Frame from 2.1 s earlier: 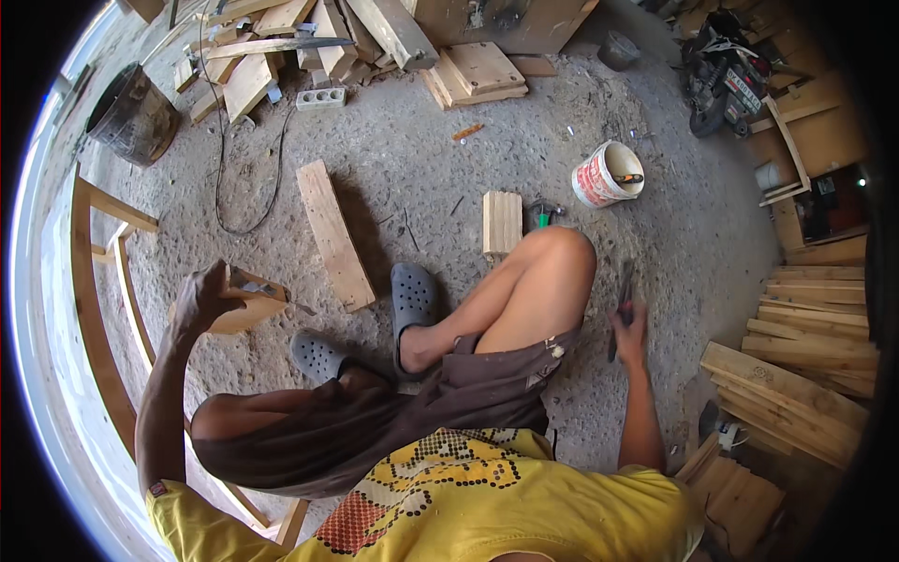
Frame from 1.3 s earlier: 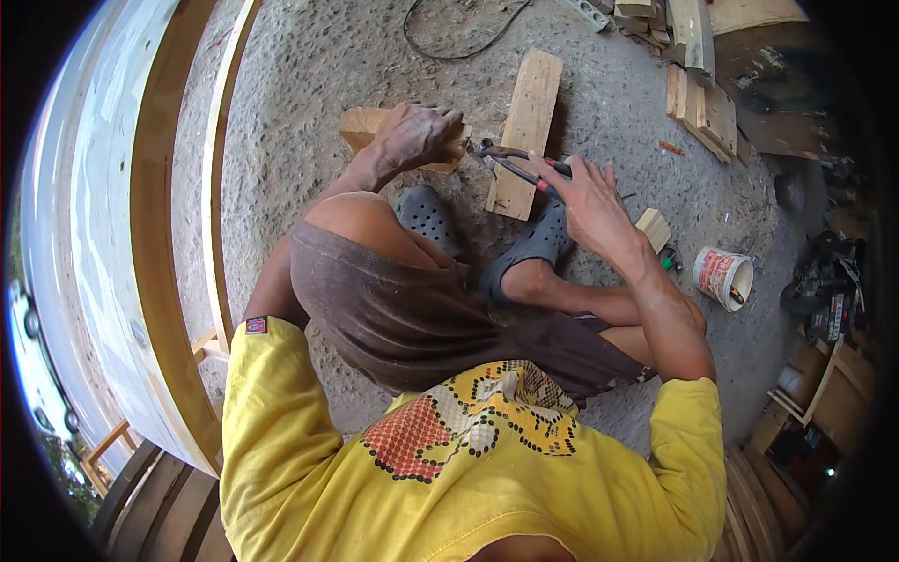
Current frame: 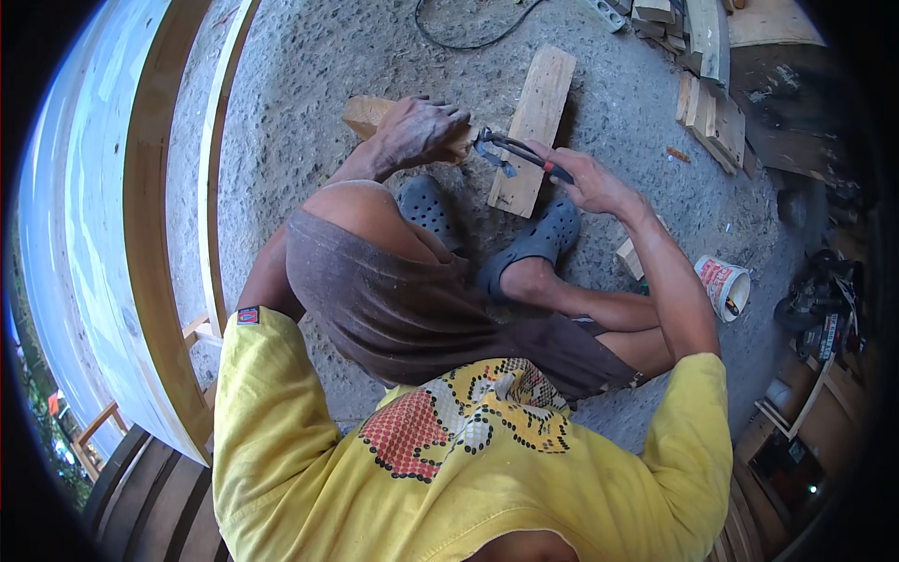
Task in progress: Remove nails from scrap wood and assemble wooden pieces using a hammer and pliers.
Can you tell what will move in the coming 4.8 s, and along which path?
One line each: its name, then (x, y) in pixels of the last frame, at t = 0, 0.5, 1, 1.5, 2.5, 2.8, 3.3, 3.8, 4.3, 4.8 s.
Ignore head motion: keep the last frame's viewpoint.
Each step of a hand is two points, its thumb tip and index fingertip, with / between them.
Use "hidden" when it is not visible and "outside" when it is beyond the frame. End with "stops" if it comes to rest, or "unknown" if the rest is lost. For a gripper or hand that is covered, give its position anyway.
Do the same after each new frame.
wooden block with nails: (407, 126) (404, 131) (408, 132) (393, 149) (395, 164) (379, 171) (371, 161) (388, 157) (397, 149) (392, 146)
black and red pincer pliers: (528, 155) (522, 160) (520, 168) (483, 180) (517, 169) (464, 185) (463, 150) (505, 148) (509, 125) (507, 123)
left hand: (457, 159)/(457, 122) (452, 161)/(454, 124) (447, 166)/(454, 126) (412, 181)/(424, 151) (434, 186)/(432, 153) (386, 196)/(377, 169) (398, 177)/(380, 146) (427, 174)/(413, 140) (438, 165)/(424, 130) (434, 160)/(421, 124)
right hand: (560, 183)/(528, 139) (573, 192)/(533, 147) (563, 199)/(532, 155) (514, 181)/(488, 157) (573, 177)/(548, 156) (507, 178)/(480, 161) (512, 161)/(478, 130) (583, 160)/(524, 116) (563, 138)/(495, 106) (559, 145)/(491, 108)

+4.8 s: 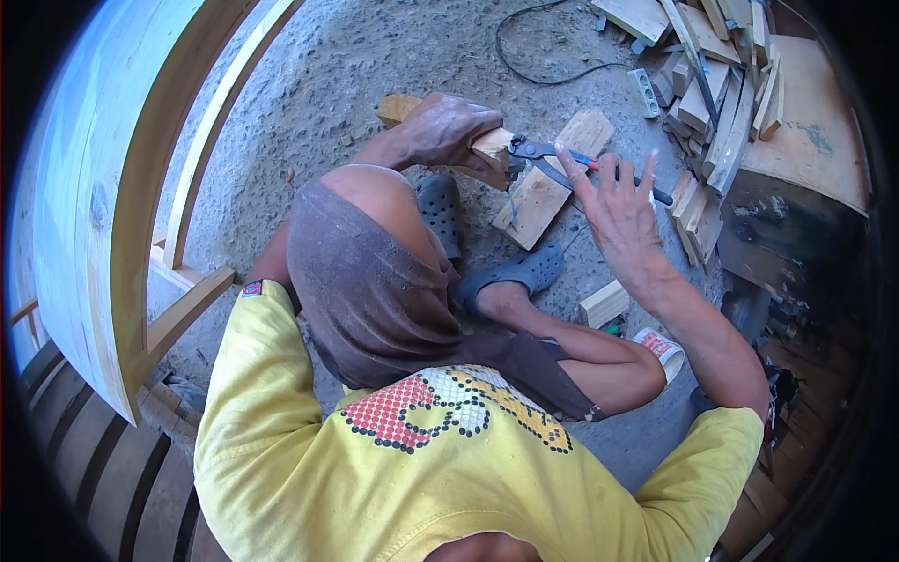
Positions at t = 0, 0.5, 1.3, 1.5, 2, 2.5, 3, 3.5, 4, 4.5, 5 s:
wooden block with nails: (452, 138) (455, 144) (438, 151) (449, 151) (448, 166) (439, 162) (447, 164) (456, 172) (444, 175) (451, 148) (466, 140)
black and red pincer pliers: (569, 166) (562, 194) (546, 181) (560, 186) (544, 208) (542, 199) (547, 206) (536, 205) (518, 215) (581, 198) (556, 488)
left hand: (486, 168)/(489, 131) (488, 186)/(490, 148) (458, 171)/(470, 146) (474, 171)/(485, 147) (465, 186)/(478, 167) (460, 187)/(476, 161) (465, 193)/(485, 166) (465, 203)/(475, 170) (441, 203)/(459, 182) (424, 163)/(417, 126) (520, 173)/(523, 149)
right hand: (600, 201)/(564, 148) (587, 227)/(574, 188) (582, 209)/(557, 164) (600, 210)/(574, 160) (574, 218)/(551, 184) (585, 219)/(560, 176) (584, 224)/(569, 193) (562, 219)/(554, 196) (541, 219)/(531, 194) (576, 228)/(591, 202) (554, 480)/(556, 479)

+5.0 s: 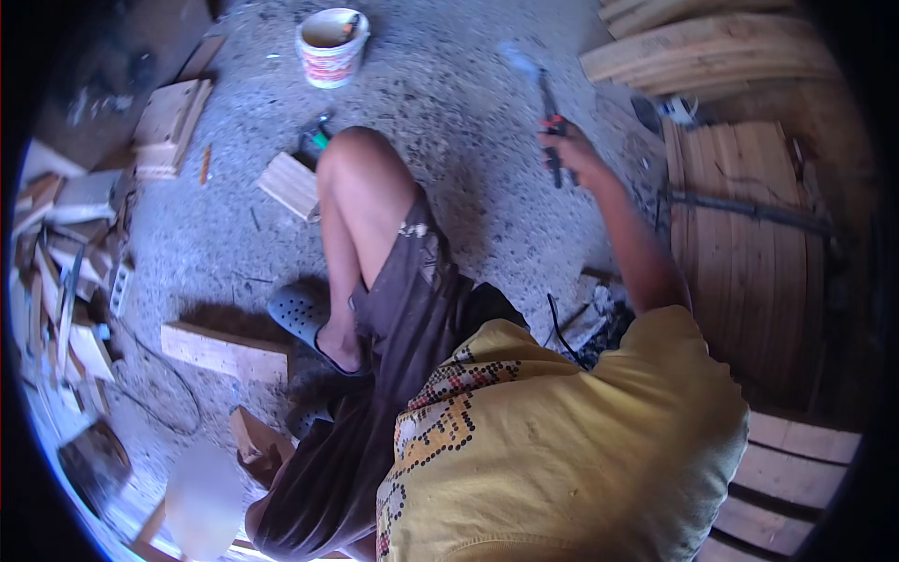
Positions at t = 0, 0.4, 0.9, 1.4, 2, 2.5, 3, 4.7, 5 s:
wooden block with nails: (261, 443) (269, 412) (273, 412) (256, 435) (283, 451) (285, 450) (280, 461) (294, 461) (292, 468)
black and red pincer pliers: (553, 126) (559, 225) (524, 214) (388, 82) (264, 395) (265, 407) (291, 396) (284, 387) (290, 407)
left hand: (248, 386)/(233, 387) (246, 373)/(237, 371) (248, 392)/(246, 389) (263, 447)/(246, 459) (299, 455)/(281, 468) (303, 452)/(283, 464) (296, 464)/(283, 480) (313, 460)/(297, 470) (311, 467)/(298, 483)
right hand: (540, 137)/(540, 129) (563, 226)/(557, 222) (526, 219)/(522, 219) (405, 108)/(381, 84) (277, 367)/(251, 389) (277, 388)/(254, 400) (312, 400)/(297, 398) (289, 383)/(287, 387) (302, 402)/(290, 404)

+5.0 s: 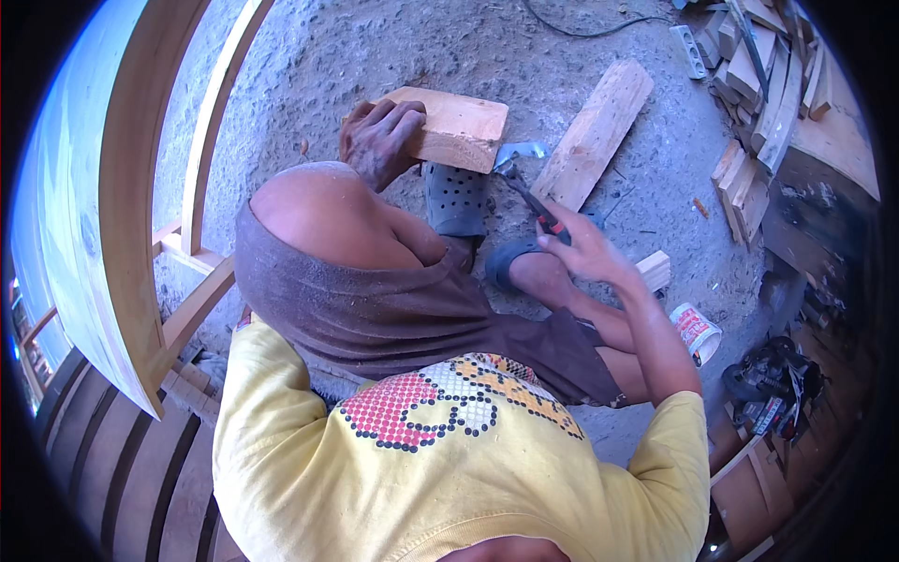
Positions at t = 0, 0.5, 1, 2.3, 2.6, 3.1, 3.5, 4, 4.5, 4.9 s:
wooden block with nails: (447, 126) (455, 140) (434, 117) (440, 87) (467, 92) (459, 88) (459, 108) (446, 99) (456, 117) (472, 105)
black and red pincer pliers: (537, 207) (563, 201) (543, 169) (572, 146) (576, 116) (580, 99) (564, 138) (554, 111) (551, 158) (581, 175)
left hand: (425, 148)/(421, 121) (430, 156)/(441, 132) (406, 138)/(410, 103) (432, 102)/(403, 64) (455, 101)/(434, 63) (453, 95)/(434, 55) (447, 117)/(427, 79) (433, 121)/(415, 74) (436, 132)/(435, 86) (449, 115)/(445, 73)
right hand: (543, 238)/(534, 203) (587, 235)/(578, 216) (564, 188)/(567, 175) (597, 181)/(569, 126) (626, 148)/(583, 92) (616, 126)/(572, 73) (598, 163)/(569, 117) (604, 137)/(549, 87) (583, 185)/(541, 132) (587, 208)/(566, 170)

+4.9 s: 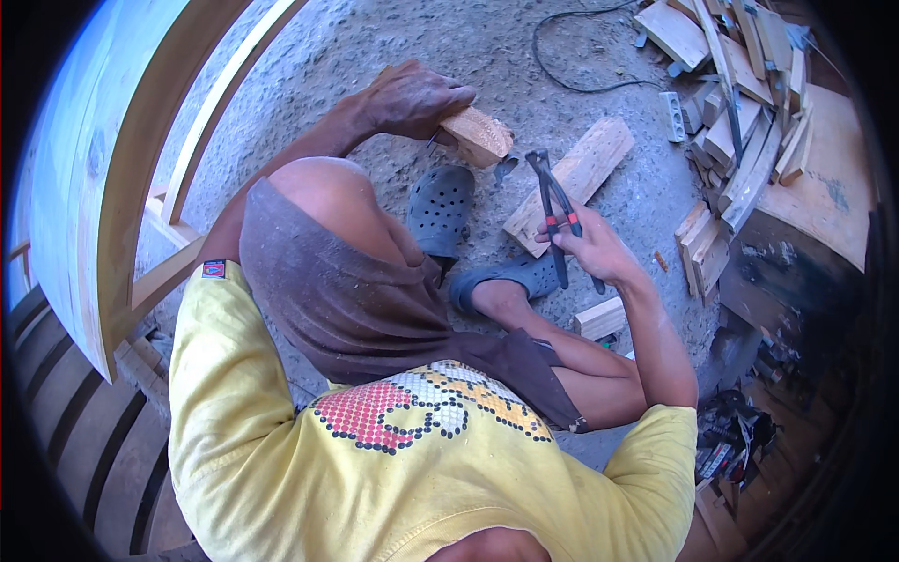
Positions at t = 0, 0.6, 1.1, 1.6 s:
wooden block with nails: (472, 135) (475, 135) (463, 122) (439, 110)
black and red pincer pliers: (558, 214) (552, 184) (538, 168) (529, 149)
left hand: (449, 140)/(454, 102) (466, 137)/(474, 99) (447, 130)/(448, 87) (419, 125)/(409, 82)
right hand: (559, 243)/(544, 208) (573, 223)/(557, 177) (571, 197)/(557, 148) (553, 164)/(556, 149)

